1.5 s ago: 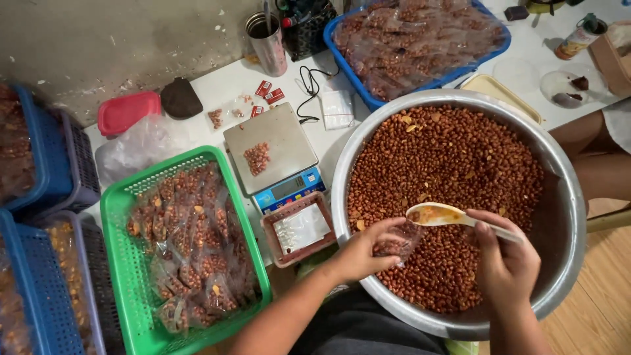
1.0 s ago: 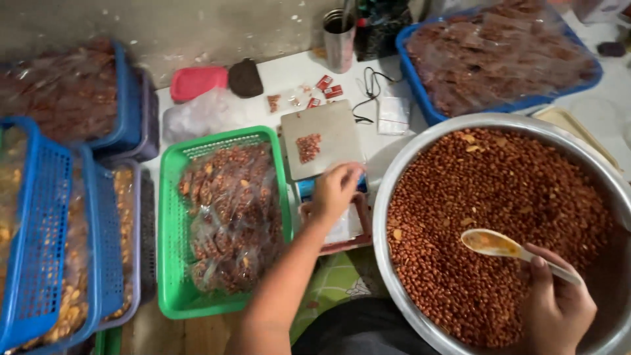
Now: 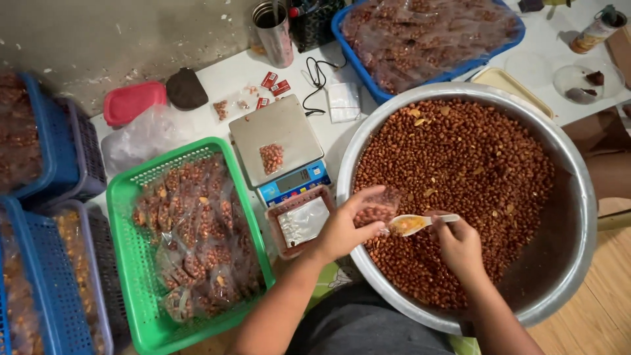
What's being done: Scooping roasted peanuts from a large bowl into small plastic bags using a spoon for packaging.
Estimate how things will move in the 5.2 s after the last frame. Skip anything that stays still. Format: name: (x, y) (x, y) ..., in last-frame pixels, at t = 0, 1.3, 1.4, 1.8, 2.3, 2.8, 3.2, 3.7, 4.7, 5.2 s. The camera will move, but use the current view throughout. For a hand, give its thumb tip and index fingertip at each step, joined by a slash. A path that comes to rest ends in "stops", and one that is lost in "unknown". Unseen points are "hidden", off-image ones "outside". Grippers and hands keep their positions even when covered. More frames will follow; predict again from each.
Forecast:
white plastic spoon: (421, 223) (436, 227) (441, 225) (442, 211) (449, 207) (470, 203) (468, 213) (477, 219) (488, 219) (517, 229)
small clear peanut bag: (377, 211) (255, 144) (253, 145) (253, 145) (253, 145) (253, 145) (306, 174) (385, 217) (222, 214) (150, 213)
small clear peanut bag: (271, 158) (282, 148) (296, 153) (389, 219) (393, 239) (347, 192) (307, 178) (260, 161) (187, 196) (151, 212)
left hand: (385, 230)/(387, 191) (280, 146)/(284, 145) (277, 147)/(281, 147) (392, 237)/(393, 195) (396, 256)/(405, 229) (346, 193)/(350, 189) (296, 151)/(266, 129) (380, 206)/(384, 195) (284, 159)/(277, 148) (141, 215)/(154, 214)
right hand: (438, 217)/(433, 218) (454, 222)/(447, 219) (461, 217)/(451, 217) (456, 212)/(447, 206) (470, 206)/(458, 200) (497, 201)/(487, 194) (492, 209)/(485, 205) (501, 216)/(492, 210) (509, 214)/(502, 207) unknown

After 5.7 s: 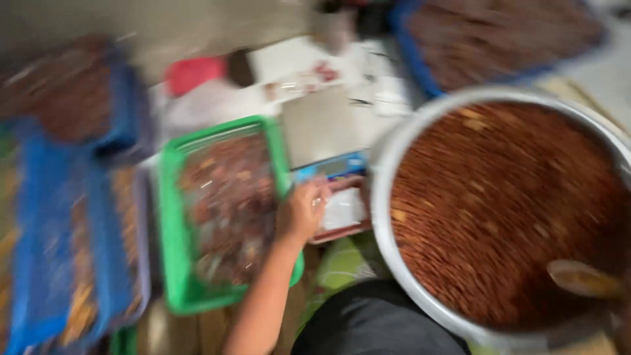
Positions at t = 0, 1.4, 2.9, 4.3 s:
white plastic spoon: (592, 282) (528, 240) (499, 252) (550, 241)
small clear peanut bag: hidden (447, 248) (323, 149) (356, 138)
left hand: (324, 197)/(319, 183) (462, 267)/(459, 245) (336, 200)/(348, 194) (361, 132)/(365, 130)
right hand: (612, 285)/(599, 278) (560, 244)/(543, 234) (528, 250)/(511, 248) (587, 245)/(572, 236)

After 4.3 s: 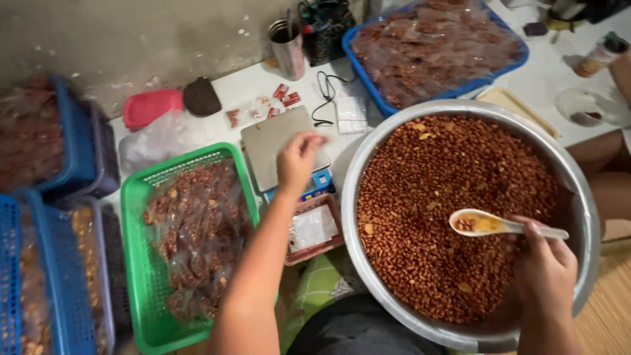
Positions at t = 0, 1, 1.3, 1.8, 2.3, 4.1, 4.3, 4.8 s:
white plastic spoon: (499, 226) (501, 237) (503, 243) (500, 243) (503, 246) (502, 212) (470, 239) (457, 247)
small clear peanut bag: (315, 151) (398, 242) (394, 240) (335, 198) (281, 158) hidden hidden hidden
small clear peanut bag: hidden (287, 146) (287, 146) (335, 183) (386, 222) hidden hidden hidden
left hand: (319, 145)/(323, 142) (395, 225)/(412, 218) (390, 219)/(400, 223) (313, 156)/(293, 130) (380, 215)/(382, 201) (289, 230)/(279, 214) (307, 239)/(316, 224) (304, 197)/(316, 204)
right hand: (529, 225)/(516, 219) (530, 236)/(518, 232) (531, 242)/(520, 236) (528, 242)/(516, 237) (533, 245)/(518, 240) (530, 211)/(527, 207) (488, 247)/(475, 243) (479, 237)/(468, 248)

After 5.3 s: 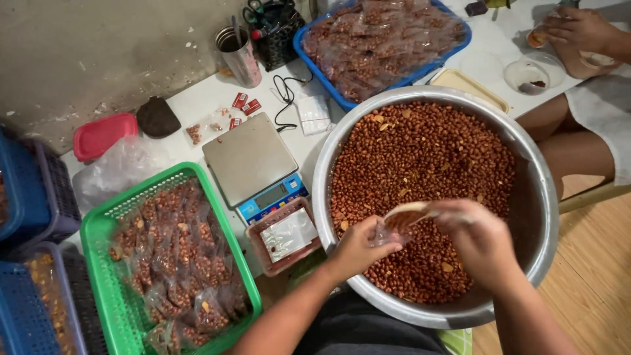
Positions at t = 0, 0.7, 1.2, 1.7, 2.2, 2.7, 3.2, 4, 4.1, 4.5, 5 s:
white plastic spoon: (424, 211) (432, 238) (418, 219) (426, 200) (432, 189) (429, 190) (449, 199) (433, 197) (437, 196) (446, 200) (446, 185)
small clear peanut bag: (388, 233) (270, 177) (259, 176) (259, 176) (259, 176) (259, 176) (260, 169) (383, 227) (383, 230) (269, 189) (203, 241)
small clear peanut bag: hidden hidden hidden (330, 220) (381, 228) (380, 225) (322, 199) (247, 163) (247, 163) (247, 163) (210, 237)
left hand: (398, 248)/(392, 231) (276, 175)/(273, 163) (283, 241)/(290, 226) (323, 210)/(336, 233) (386, 234)/(384, 232) (392, 231)/(394, 214) (273, 168)/(268, 161) (393, 248)/(391, 204) (390, 243)/(391, 207) (276, 184)/(277, 178) (224, 229)/(192, 218)
right hand: (450, 216)/(434, 209) (432, 234)/(419, 237) (437, 209)/(423, 212) (445, 189)/(432, 192) (454, 179)/(439, 181) (453, 180)/(437, 180) (474, 191)/(461, 190) (459, 202)/(448, 193) (462, 199)/(451, 191) (470, 196)/(459, 190) unknown

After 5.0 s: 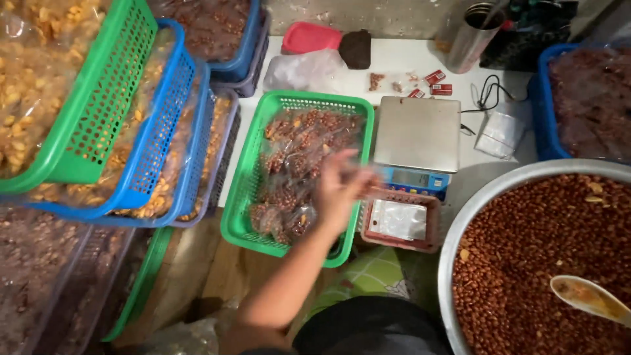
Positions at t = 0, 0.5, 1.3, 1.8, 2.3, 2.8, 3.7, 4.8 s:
white plastic spoon: (608, 308) (603, 296) (545, 314) (613, 310) (613, 307) (549, 338) (556, 303) outside
small clear peanut bag: hidden hidden (429, 211) (512, 285) (522, 300) (433, 162) (432, 154) (432, 154)
small clear peanut bag: hidden hidden hidden hidden hidden hidden (424, 202) (414, 142)
left hand: (379, 181)/(358, 154) (351, 184)/(343, 170) (434, 200)/(437, 219) (504, 295)/(503, 288) (516, 312)/(532, 300) (444, 160)/(448, 158) (427, 192)/(427, 198) (424, 142)/(430, 141)

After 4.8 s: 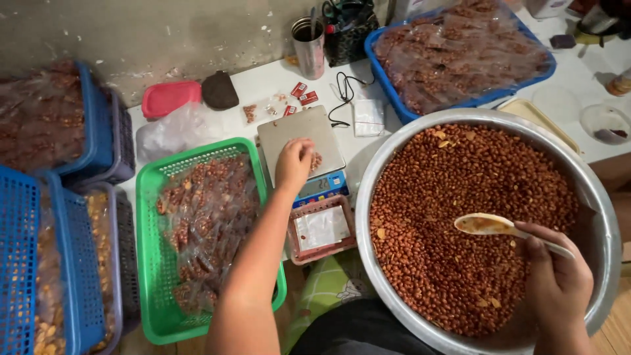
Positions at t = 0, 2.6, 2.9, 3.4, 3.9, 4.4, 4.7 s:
white plastic spoon: (505, 228) (491, 199) (456, 246) (462, 244) (496, 221) (492, 236) (474, 274)
small clear peanut bag: hidden hidden hidden (319, 215) (422, 247) (408, 221) (311, 163)
left hand: (309, 149)/(314, 146) (259, 214)/(246, 206) (316, 238)/(324, 225) (330, 203)/(339, 225) (428, 252)/(426, 248) (405, 211)/(418, 213) (321, 165)/(320, 153)
right hand: (535, 238)/(523, 228) (516, 198)/(514, 189) (463, 242)/(454, 244) (484, 237)/(470, 240) (524, 223)/(508, 216) (500, 251)/(492, 242) (470, 270)/(465, 275)

